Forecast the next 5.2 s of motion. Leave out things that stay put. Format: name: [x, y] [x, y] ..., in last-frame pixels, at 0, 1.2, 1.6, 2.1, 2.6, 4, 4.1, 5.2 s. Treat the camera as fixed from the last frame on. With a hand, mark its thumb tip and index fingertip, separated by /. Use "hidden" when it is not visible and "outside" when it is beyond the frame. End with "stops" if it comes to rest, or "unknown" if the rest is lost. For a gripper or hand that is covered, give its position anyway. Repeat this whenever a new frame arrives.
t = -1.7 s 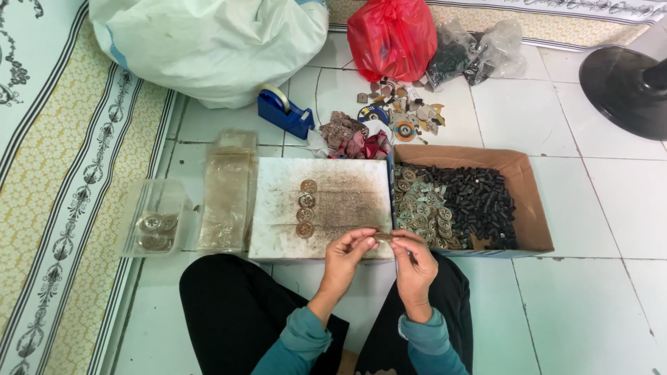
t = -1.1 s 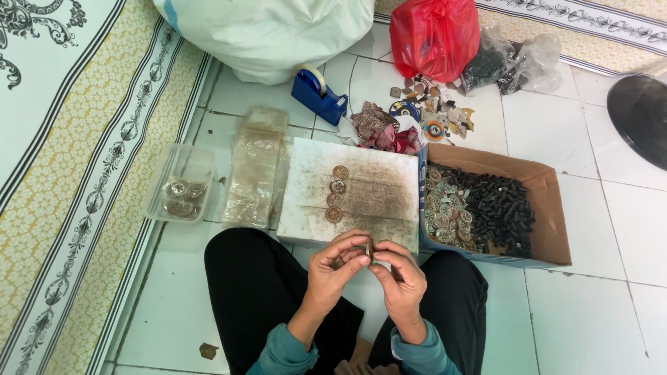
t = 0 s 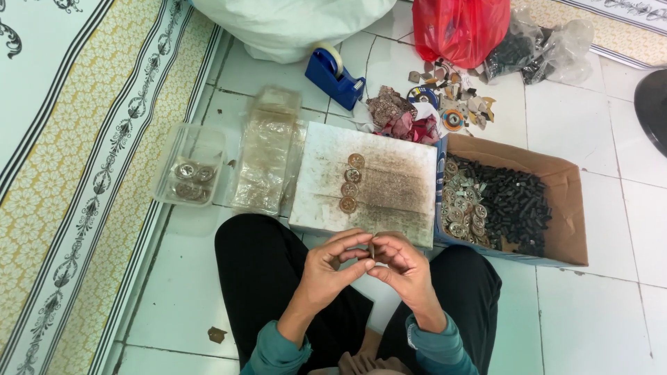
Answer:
round metal disc: [372, 251] [347, 220] [346, 218] [343, 225] stops
round metal disc: hidden hidden hidden hidden hidden [475, 206] [475, 207] [371, 169]
left hand: [369, 267]/[370, 238] [327, 236]/[339, 223] [326, 236]/[341, 222] [419, 221]/[436, 214] [437, 215]/[437, 198] [469, 202]/[477, 192] [469, 203]/[478, 193] [342, 169]/[355, 157]
right hand: [370, 272]/[374, 242] [339, 226]/[349, 210] [339, 226]/[349, 208] [464, 209]/[472, 200] [457, 215]/[458, 209] [479, 203]/[478, 204] [478, 204]/[477, 206] [375, 169]/[374, 162]

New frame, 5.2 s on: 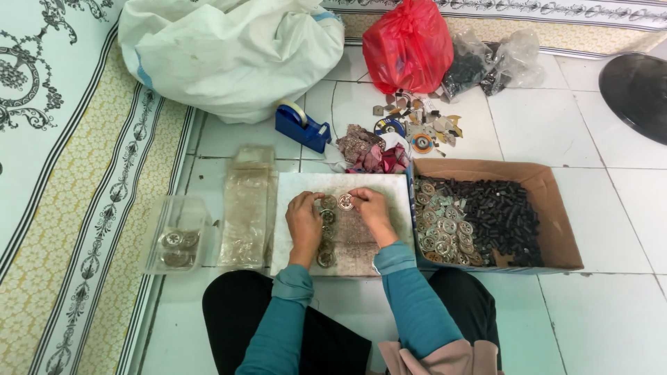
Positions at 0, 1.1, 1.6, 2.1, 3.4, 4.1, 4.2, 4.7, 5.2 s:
left hand: [313, 207]/[323, 194] [422, 219]/[431, 210] [418, 232]/[416, 230] [421, 228]/[420, 231] [335, 233]/[340, 220] [388, 220]/[391, 210] [413, 220]/[421, 211] [420, 233]/[420, 235] [432, 229]/[435, 221]
right hand: [350, 200]/[349, 194] [446, 208]/[444, 204] [432, 230]/[425, 215] [430, 227]/[428, 220] [346, 210]/[349, 209] [413, 195]/[413, 191] [440, 199]/[441, 195] [435, 227]/[434, 221] [447, 219]/[443, 219]

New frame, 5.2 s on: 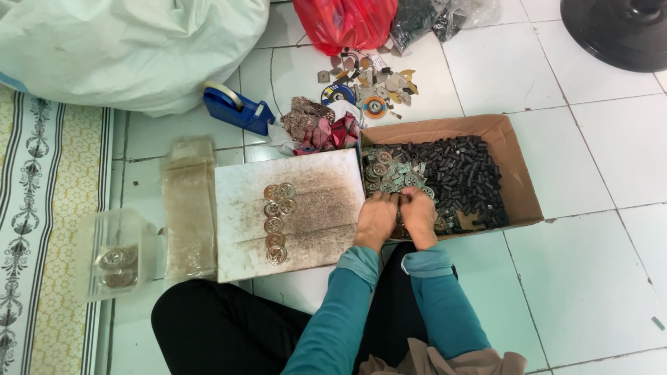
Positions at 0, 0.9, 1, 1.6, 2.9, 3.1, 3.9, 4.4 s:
round metal disc: hidden hidden hidden hidden hidden [378, 205] [292, 239] [291, 245]
left hand: [391, 208]/[394, 198] [281, 245]/[277, 230] [283, 242]/[279, 229] [373, 220]/[379, 212] [395, 205]/[395, 202] [376, 212]/[371, 209] [284, 251]/[284, 245] [369, 226]/[373, 223]
right hand: [406, 195]/[402, 195] [292, 218]/[294, 214] [292, 219]/[294, 215] [382, 195]/[381, 191] [402, 205]/[403, 198] [378, 210]/[378, 199] [293, 237]/[291, 229] [382, 204]/[380, 197]

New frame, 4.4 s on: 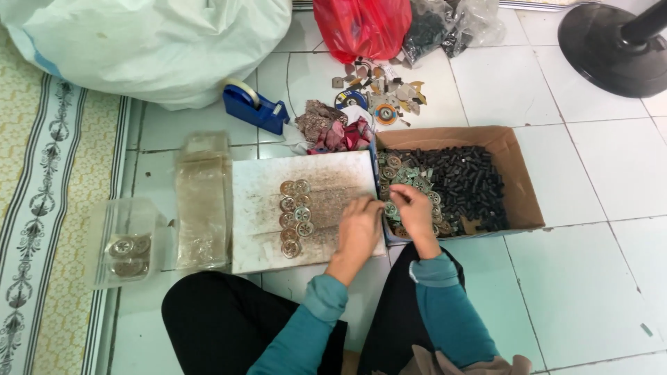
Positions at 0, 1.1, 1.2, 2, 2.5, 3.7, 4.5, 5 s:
round metal disc: hidden [416, 198] [414, 197] [301, 245] stops
clear plastic bag: [203, 213] [203, 213] [203, 213] [203, 213] [203, 213] [202, 213] [185, 236] [219, 340]
left hand: [381, 211]/[385, 208] [407, 204]/[410, 191] [415, 198]/[420, 189] [289, 257]/[291, 248] [290, 257]/[292, 250] [192, 258]/[179, 245] [167, 276]/[174, 281] [203, 312]/[202, 315]
right hand: [392, 193]/[390, 186] [417, 201]/[420, 199] [420, 199]/[422, 195] [304, 250]/[302, 250] [301, 259]/[298, 257] [223, 261]/[224, 264] [217, 246]/[210, 231] [268, 323]/[263, 305]

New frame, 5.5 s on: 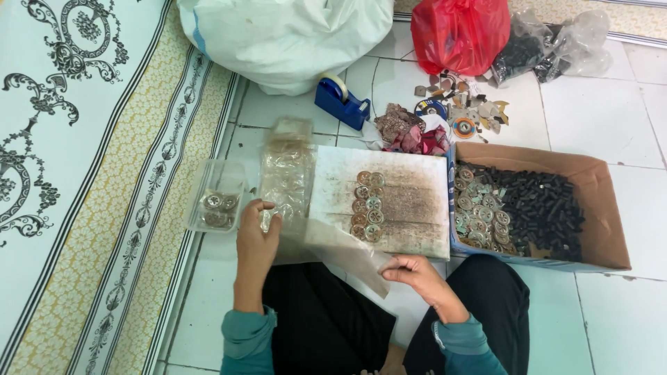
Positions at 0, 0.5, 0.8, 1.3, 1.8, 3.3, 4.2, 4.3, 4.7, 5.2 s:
round metal disc: [359, 220] [359, 220] [359, 220] [359, 220] [359, 220] [359, 220] [368, 222] [374, 215] [383, 216] hidden
clear plastic bag: [331, 250] [333, 252] [336, 242] [336, 240] [337, 240] [337, 242] [343, 228] [343, 228] [346, 227] [351, 218]
left hand: [278, 219]/[272, 208] [376, 285]/[367, 255] [364, 279]/[357, 245] [362, 277]/[362, 239] [333, 263]/[338, 243] [335, 242]/[342, 226] [338, 221]/[344, 200] [336, 220]/[342, 200] [338, 221]/[343, 199] [341, 209]/[345, 186]
right hand: [387, 277]/[382, 272] [374, 269]/[384, 280] [374, 263]/[390, 275] [364, 269]/[380, 277] [374, 239]/[375, 220] [378, 215]/[373, 207] [369, 223]/[371, 207] [379, 215]/[380, 198] [389, 213]/[392, 195] [382, 194]/[380, 181]

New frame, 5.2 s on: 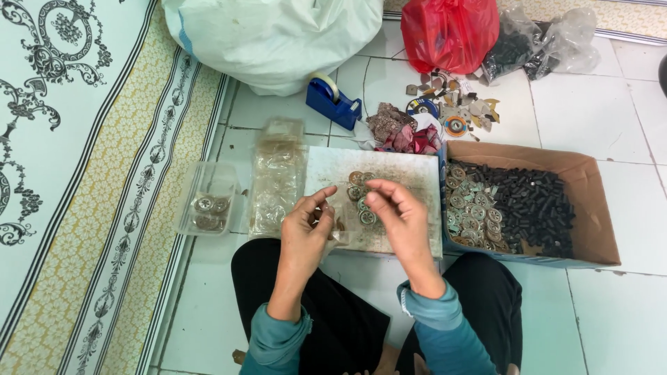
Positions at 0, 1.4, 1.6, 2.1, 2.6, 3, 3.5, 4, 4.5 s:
round metal disc: [368, 177] hidden hidden [373, 184] [372, 189] [382, 192] [364, 210] hidden hidden
clear plastic bag: [339, 221] [341, 214] [336, 217] [322, 213] [329, 211] [344, 209] [349, 209] [347, 208] [329, 214]
left hand: [328, 212]/[332, 189] [329, 204]/[333, 178] [322, 201]/[326, 177] [315, 196]/[319, 169] [321, 200]/[325, 172] [334, 203]/[340, 178] [346, 202]/[351, 180] [340, 198]/[343, 177] [322, 195]/[325, 174]
right hand: [368, 196]/[366, 183] [367, 199]/[374, 173] [352, 195]/[354, 173] [366, 198]/[375, 171] [369, 195]/[374, 184] [379, 183]/[383, 169] [355, 210]/[357, 185] [359, 201]/[355, 179] [351, 198]/[363, 189]

